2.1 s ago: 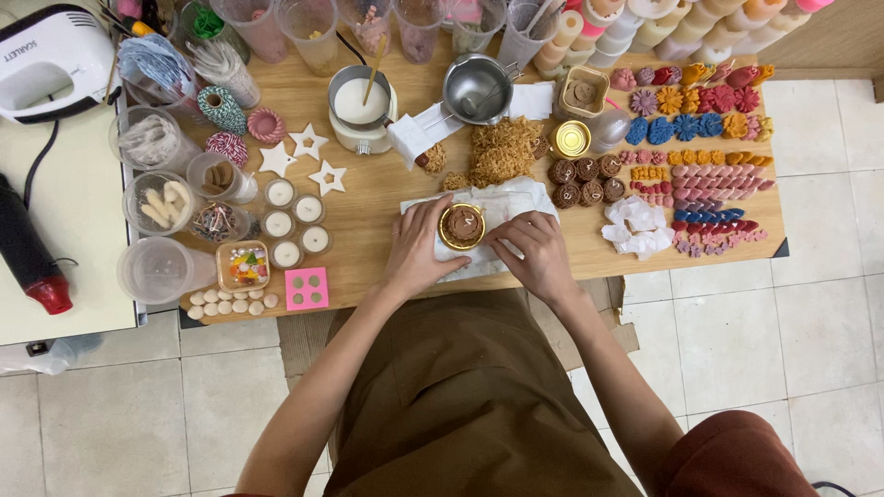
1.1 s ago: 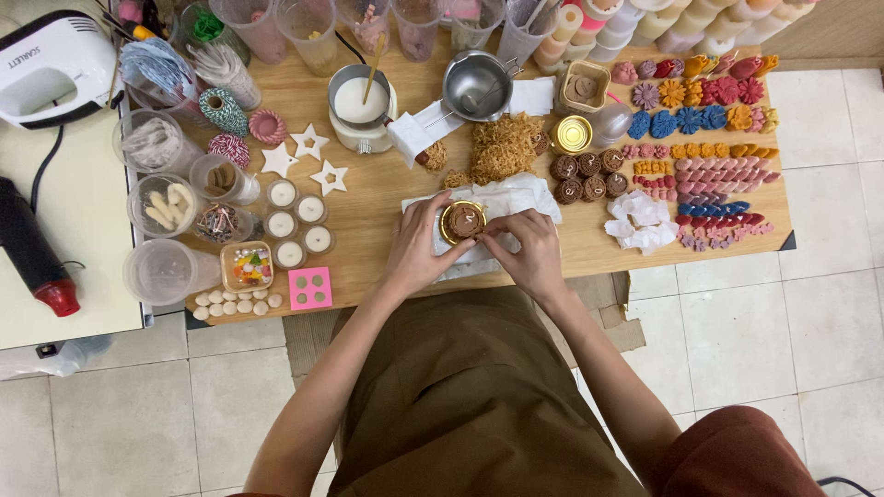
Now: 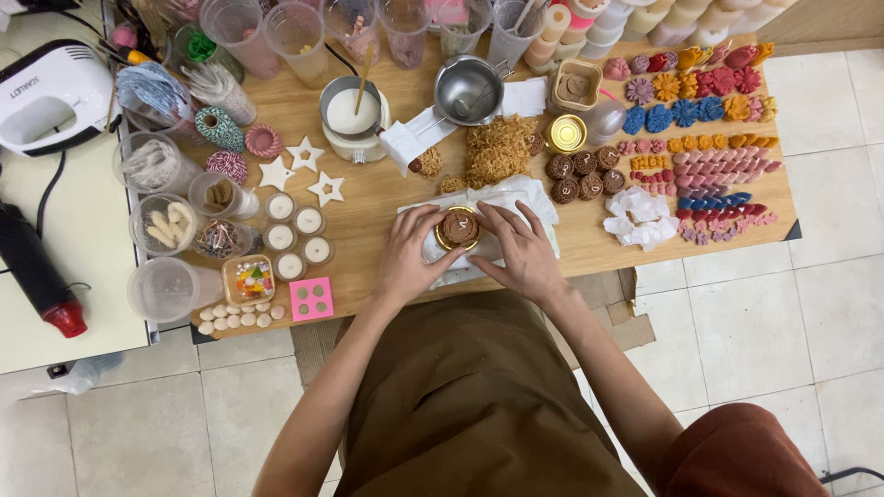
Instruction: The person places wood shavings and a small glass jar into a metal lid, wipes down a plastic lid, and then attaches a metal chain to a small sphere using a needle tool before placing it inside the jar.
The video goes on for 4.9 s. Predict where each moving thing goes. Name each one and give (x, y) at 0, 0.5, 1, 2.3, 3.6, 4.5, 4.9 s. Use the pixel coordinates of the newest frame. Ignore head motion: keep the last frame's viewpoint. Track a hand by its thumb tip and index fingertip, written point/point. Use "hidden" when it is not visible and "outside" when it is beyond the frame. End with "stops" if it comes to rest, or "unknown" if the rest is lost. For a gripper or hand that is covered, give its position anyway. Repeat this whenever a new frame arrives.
clear plastic dome lid: (605, 123) (605, 123) (602, 127) (456, 241) stops
right hand: (469, 260)/(483, 200) (601, 136)/(617, 104) (592, 141)/(606, 105) (463, 265)/(452, 222) (457, 264)/(444, 222) (457, 257)/(445, 210) (454, 254)/(454, 206)

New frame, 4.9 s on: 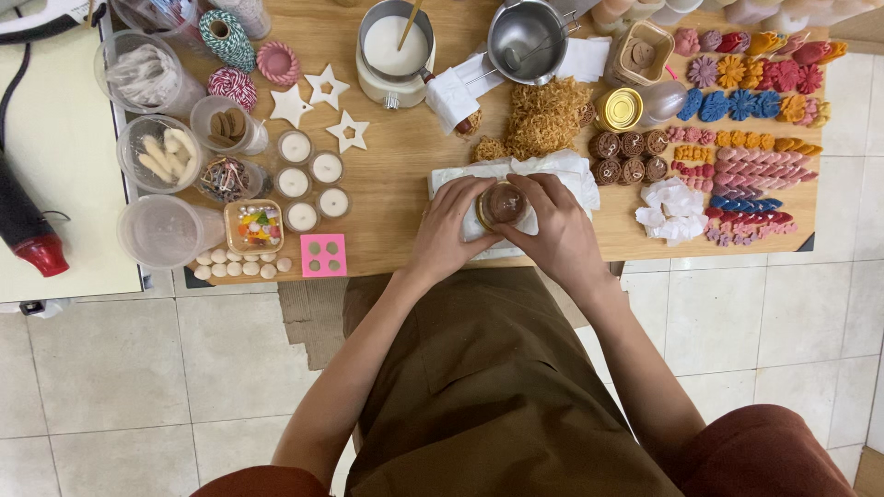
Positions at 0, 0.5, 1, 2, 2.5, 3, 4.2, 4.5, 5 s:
clear plastic dome lid: (504, 204) (503, 206) (500, 205) (498, 206) (497, 201) (496, 204) (496, 200) (495, 201) (487, 210)
left hand: (500, 238)/(491, 178) (501, 236)/(491, 177) (501, 234)/(493, 177) (503, 239)/(495, 183) (505, 233)/(497, 174) (505, 235)/(495, 174) (504, 234)/(496, 165) (504, 235)/(497, 164) (477, 234)/(460, 181)
right hand: (503, 227)/(513, 174) (515, 230)/(508, 181) (510, 230)/(508, 186) (512, 233)/(508, 179) (513, 230)/(524, 175) (516, 231)/(523, 182) (520, 231)/(530, 175) (520, 233)/(530, 176) (555, 220)/(565, 166)

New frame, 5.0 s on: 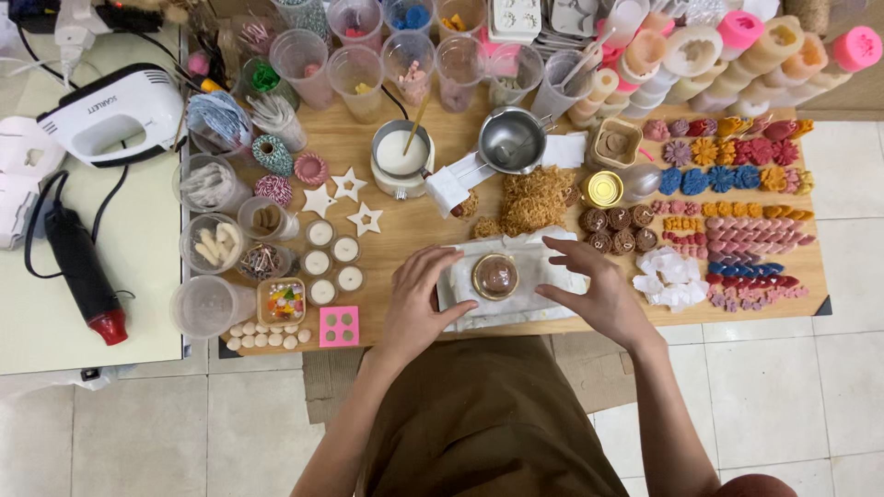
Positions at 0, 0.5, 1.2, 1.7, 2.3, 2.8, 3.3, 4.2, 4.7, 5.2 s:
clear plastic cup of green-and-white twine: (304, 14) (304, 14) (304, 14) (304, 14) (304, 14) outside (355, 225) (371, 252) (363, 226) (244, 121)
length of green-and-white twine: hidden hidden hidden hidden hidden hidden hidden (351, 265) (586, 229) (682, 192)
left hand: (474, 306)/(456, 261) (451, 290)/(447, 281) (501, 274)/(486, 287) (379, 213)/(363, 194) outside outside (389, 276)/(299, 192) (392, 280)/(379, 254) (385, 248)/(376, 233) (288, 142)/(264, 123)
right hand: (541, 292)/(547, 244) (581, 286)/(583, 284) (620, 281)/(618, 274) (559, 216)/(566, 186) (537, 244)/(539, 219) (523, 218)/(523, 192) (362, 245)/(360, 219) (380, 248)/(384, 257) (711, 176)/(668, 223) (829, 117)/(795, 178)

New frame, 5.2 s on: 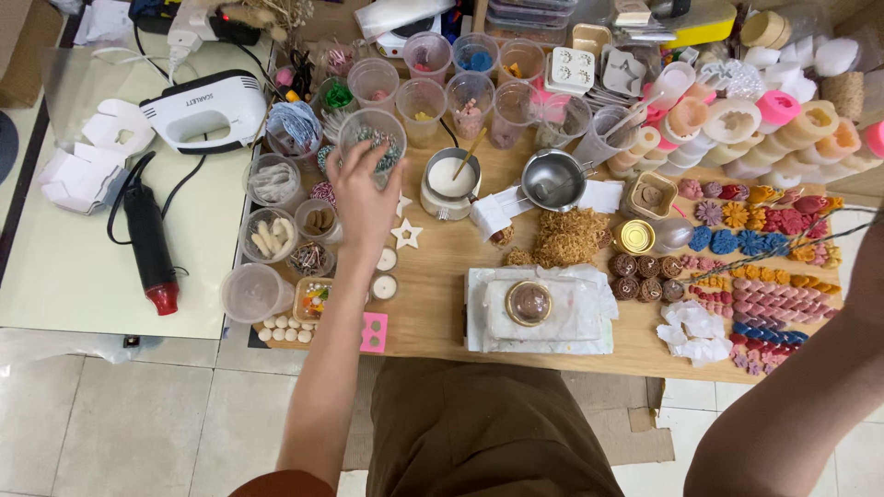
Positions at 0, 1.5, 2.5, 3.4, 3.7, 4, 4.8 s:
clear plastic cup of green-and-white twine: (370, 145) (419, 136) stops
length of green-and-white twine: (780, 250) (663, 224) (685, 230) (692, 257) (660, 275) (621, 236) (539, 274)
left hand: (405, 167)/(387, 149) (458, 245)/(455, 271) (553, 271)/(552, 296) (604, 282)/(606, 303) (572, 288)/(561, 308) (480, 271)/(467, 288) (400, 274)/(389, 289)
right hand: outside outside (849, 182)/(856, 202) (776, 144)/(781, 148) (776, 157)/(766, 173) (783, 196)/(773, 219) (697, 238)/(681, 255)

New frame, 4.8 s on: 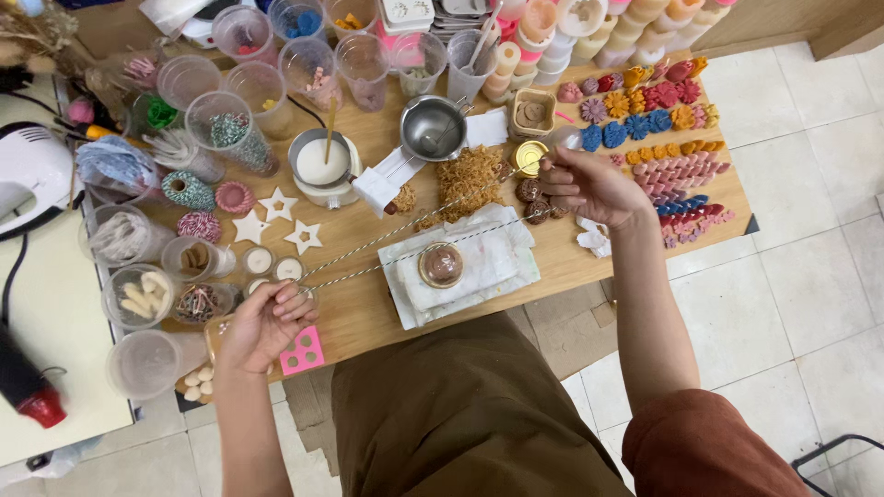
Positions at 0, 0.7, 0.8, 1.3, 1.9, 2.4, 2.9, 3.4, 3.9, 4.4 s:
length of green-and-white twine: (421, 235) (415, 256) (410, 271) (418, 277) (413, 263) (428, 259) (435, 264) stops
left hand: (282, 282)/(274, 303) (306, 321)/(301, 339) (305, 333)/(316, 342) (410, 284)/(413, 268) (401, 252)/(390, 243) (437, 245)/(412, 213) (441, 259)/(437, 224) (439, 261)/(435, 225) (439, 267)/(435, 225) (440, 269)/(434, 227)
right hand: (560, 147)/(550, 169) (504, 187)/(505, 202) (492, 211)/(494, 224) (434, 280)/(432, 276) (436, 290)/(436, 233) stops

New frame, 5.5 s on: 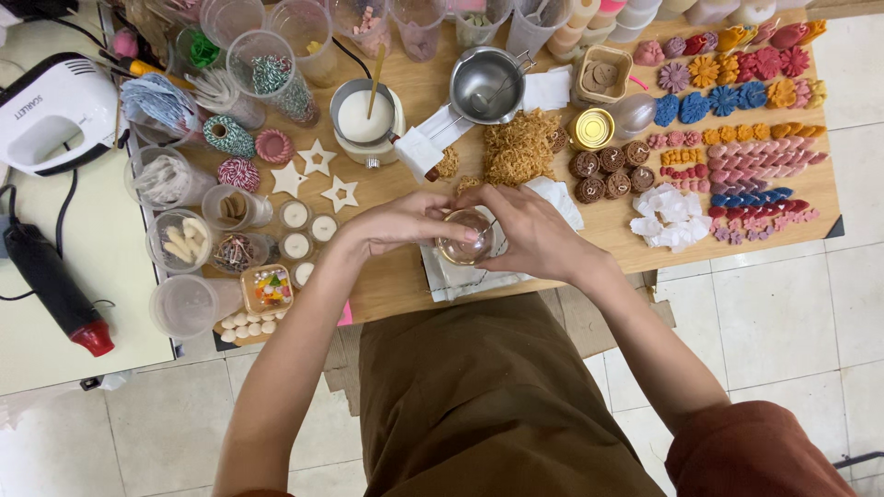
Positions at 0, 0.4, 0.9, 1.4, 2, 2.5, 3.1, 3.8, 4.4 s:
round gold base with brown candle: (464, 236) (467, 248) (478, 242) (437, 208) (451, 215) (462, 219) (448, 201) (451, 203) (467, 223)
clear plastic dome lid: (467, 236) (470, 249) (479, 243) (439, 205) (451, 205) (461, 210) (445, 194) (448, 198) (467, 222)
length of green-and-white twine: (478, 236) (488, 235) (486, 247) (443, 225) (431, 225) (443, 227) (444, 228) (446, 236) (456, 237)
left hand: (468, 237)/(474, 216) (464, 245)/(469, 228) (478, 248)/(470, 222) (434, 204)/(425, 195) (427, 191)/(436, 166) (442, 210)/(453, 171) (428, 199)/(432, 163) (435, 200)/(438, 161) (461, 227)/(464, 177)
right hand: (479, 266)/(466, 198) (506, 249)/(489, 208) (481, 231)/(475, 218) (462, 256)/(463, 246) (465, 259)/(474, 249) (480, 258)/(483, 246) (475, 251)/(481, 243) (454, 283)/(460, 278) (459, 262)/(447, 234)

